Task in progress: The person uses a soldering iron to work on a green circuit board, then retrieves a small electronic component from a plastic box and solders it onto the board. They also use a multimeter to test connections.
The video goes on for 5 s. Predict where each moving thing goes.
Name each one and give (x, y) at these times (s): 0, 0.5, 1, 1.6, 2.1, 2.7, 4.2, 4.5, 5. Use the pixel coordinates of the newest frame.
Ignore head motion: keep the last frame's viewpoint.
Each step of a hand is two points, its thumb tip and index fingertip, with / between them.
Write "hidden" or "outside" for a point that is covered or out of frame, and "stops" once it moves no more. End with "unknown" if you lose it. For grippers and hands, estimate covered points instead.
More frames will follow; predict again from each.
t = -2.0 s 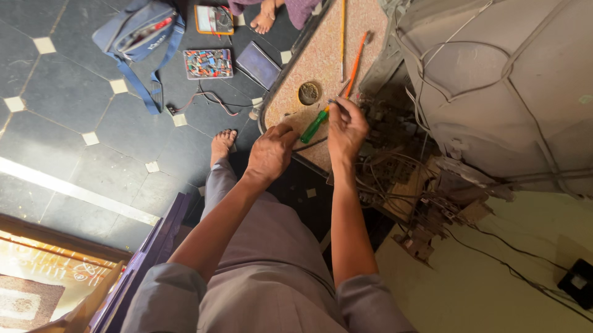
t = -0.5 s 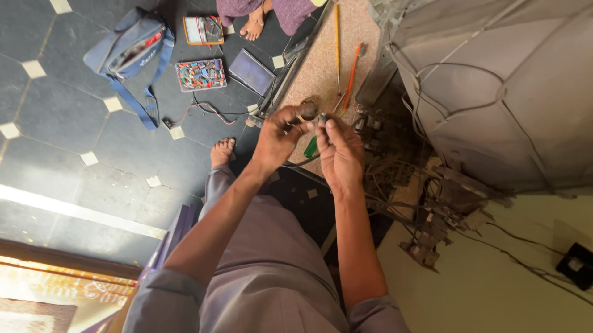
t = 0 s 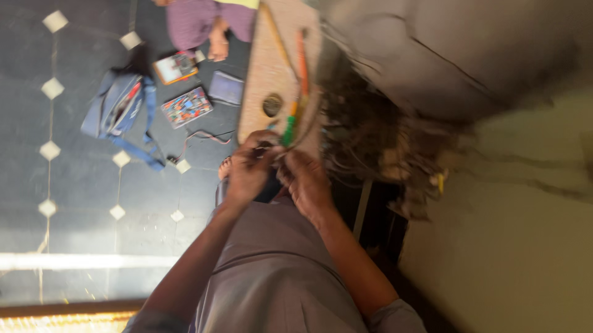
yellow-handled soldering iron: hidden (432, 164) (445, 181) (379, 248) (367, 240) stops
small black capacitor: (278, 154) (307, 215) (364, 205) (327, 205) (313, 202) stops
left hand: (278, 150)/(276, 142) (306, 213)/(305, 205) (365, 210)/(359, 201) (327, 212)/(323, 205) (315, 208)/(311, 203) stops
right hand: (292, 157)/(282, 160) (432, 187)/(431, 188) (438, 193)/(441, 191) (382, 255)/(383, 242) (368, 247)/(371, 234) (367, 246)/(373, 235) (365, 247)/(372, 237) (365, 248)/(372, 237) (369, 245)/(377, 235)

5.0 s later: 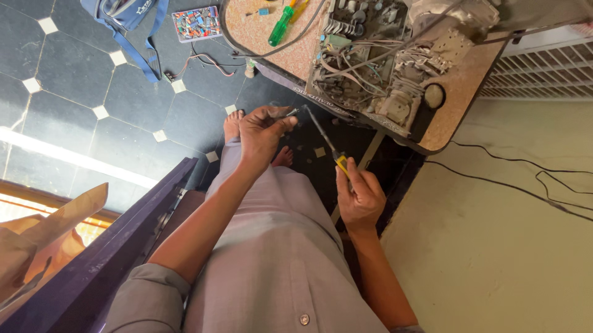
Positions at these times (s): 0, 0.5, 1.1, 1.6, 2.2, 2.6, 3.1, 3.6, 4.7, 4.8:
yellow-handled soldering iron: (339, 160) (375, 162) (375, 166) (376, 180) (375, 173) (377, 176) (385, 177) (435, 159) (422, 126) (422, 126)
small black capacitor: (292, 113) (290, 127) (310, 137) (319, 141) (320, 142) (319, 143) (318, 142) (334, 146) (285, 124) (276, 119)
left hand: (292, 121)/(289, 113) (291, 132)/(284, 128) (312, 145)/(312, 135) (321, 146)/(320, 140) (320, 148)/(318, 142) (320, 148)/(318, 141) (317, 148)/(315, 141) (331, 151)/(335, 141) (280, 126)/(282, 122) (272, 121)/(274, 118)
right hand: (338, 169)/(350, 157) (368, 166)/(373, 164) (370, 169)/(369, 169) (369, 181)/(373, 184) (378, 175)/(362, 179) (380, 179)/(363, 183) (384, 180)/(373, 185) (426, 162)/(430, 164) (290, 136)/(292, 118) (277, 123)/(276, 107)

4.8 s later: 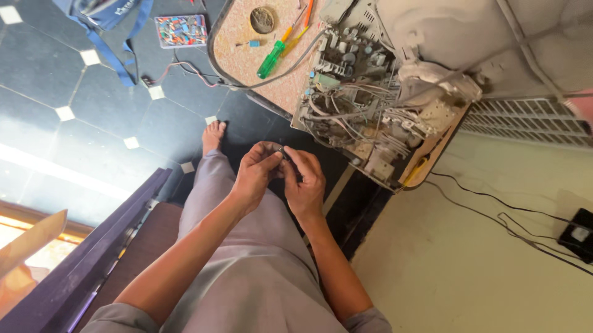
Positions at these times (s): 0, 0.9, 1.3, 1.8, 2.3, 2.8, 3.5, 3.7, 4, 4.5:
small black capacitor: (284, 154) (262, 132) (255, 127) (248, 116) (250, 113) (272, 26) (269, 22) (269, 24) (274, 23) (306, 29)
left hand: (278, 154)/(280, 150) (260, 130)/(260, 131) (254, 126)/(255, 128) (244, 118)/(245, 113) (247, 112)/(249, 109) (241, 38)/(238, 12) (257, 39)/(253, 16) (258, 40)/(253, 16) (258, 41)/(252, 13) (270, 113)/(268, 95)
right hand: (286, 160)/(287, 146) (261, 134)/(262, 125) (254, 129)/(253, 118) (251, 121)/(249, 109) (255, 116)/(256, 107) (272, 28)/(276, 20) (272, 28)/(274, 19) (273, 29)/(275, 20) (279, 24)/(282, 15) (309, 34)/(313, 24)

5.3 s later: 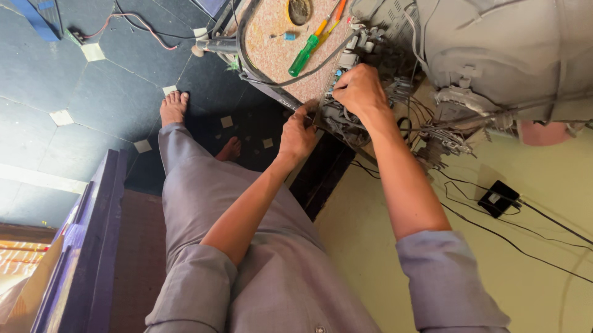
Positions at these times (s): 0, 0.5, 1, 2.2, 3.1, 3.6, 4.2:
small black capacitor: (335, 89) hidden hidden (333, 96) (326, 102) (323, 104) (321, 105)
green circuit board: (361, 97) (353, 93) (350, 94) (341, 93) (331, 97) stops
left hand: (312, 127)/(313, 103) (310, 123)/(316, 100) (313, 121)/(315, 102) (312, 130)/(319, 104) (306, 141)/(310, 114) stops
right hand: (336, 89)/(336, 85) (333, 93)/(340, 92) (332, 92)/(335, 91) (342, 97)/(337, 92) (322, 107)/(322, 99) stops

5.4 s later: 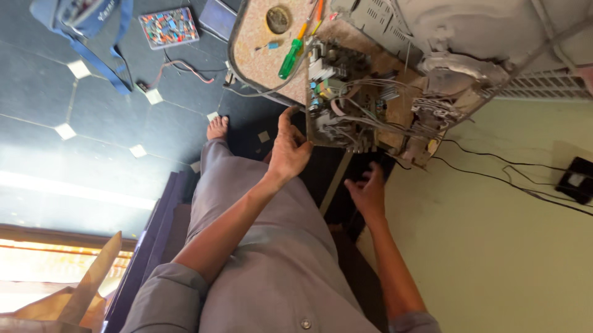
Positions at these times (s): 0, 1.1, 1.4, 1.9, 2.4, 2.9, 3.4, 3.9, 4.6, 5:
green circuit board: (347, 97) (353, 112) (355, 111) (348, 111) (348, 113) (340, 163) (325, 175) (362, 210) (333, 167) (329, 140)
left hand: (309, 141)/(294, 104) (320, 125)/(345, 102) (326, 116)/(342, 102) (304, 111)/(331, 114) (305, 116)/(316, 113) (300, 154)/(317, 148) (297, 159)/(303, 147) (308, 208)/(318, 190) (282, 150)/(286, 131) (318, 111)/(314, 103)
right hand: (345, 180)/(370, 161) (356, 143)/(372, 131) (361, 143)/(372, 129) (361, 135)/(371, 122) (365, 136)/(372, 125) (377, 178)/(368, 164) (346, 194)/(351, 202) (394, 232)/(398, 224) (379, 177)/(380, 168) (357, 149)/(361, 140)

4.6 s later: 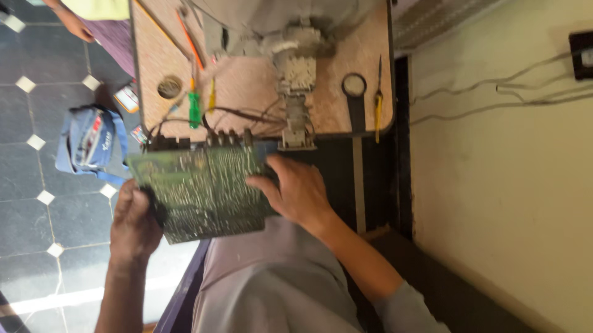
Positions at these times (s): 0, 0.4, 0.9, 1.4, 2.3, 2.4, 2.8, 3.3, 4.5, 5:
yellow-handled soldering iron: (379, 99) (379, 99) (382, 99) (387, 114) (365, 145) (363, 144) (360, 143) (358, 143) (358, 145) (365, 151)
green circuit board: (204, 191) (224, 165) (234, 133) (243, 125) (245, 127) stops
left hand: (137, 198)/(150, 179) (181, 148)/(186, 142) (195, 121)/(200, 119) (199, 114)/(203, 112) (201, 116)/(206, 116) (203, 117)/(208, 116) (204, 116)/(209, 111) (204, 117)/(209, 113) (205, 115)/(209, 112) (202, 119)/(204, 115)
right hand: (251, 181)/(270, 170) (266, 160)/(275, 147) (387, 127)/(385, 117) (388, 137)/(381, 125) (366, 150)/(369, 142) (364, 150)/(368, 141) (361, 151)/(361, 141) (360, 150)/(359, 141) (360, 152)/(360, 143) (370, 157)/(374, 151)

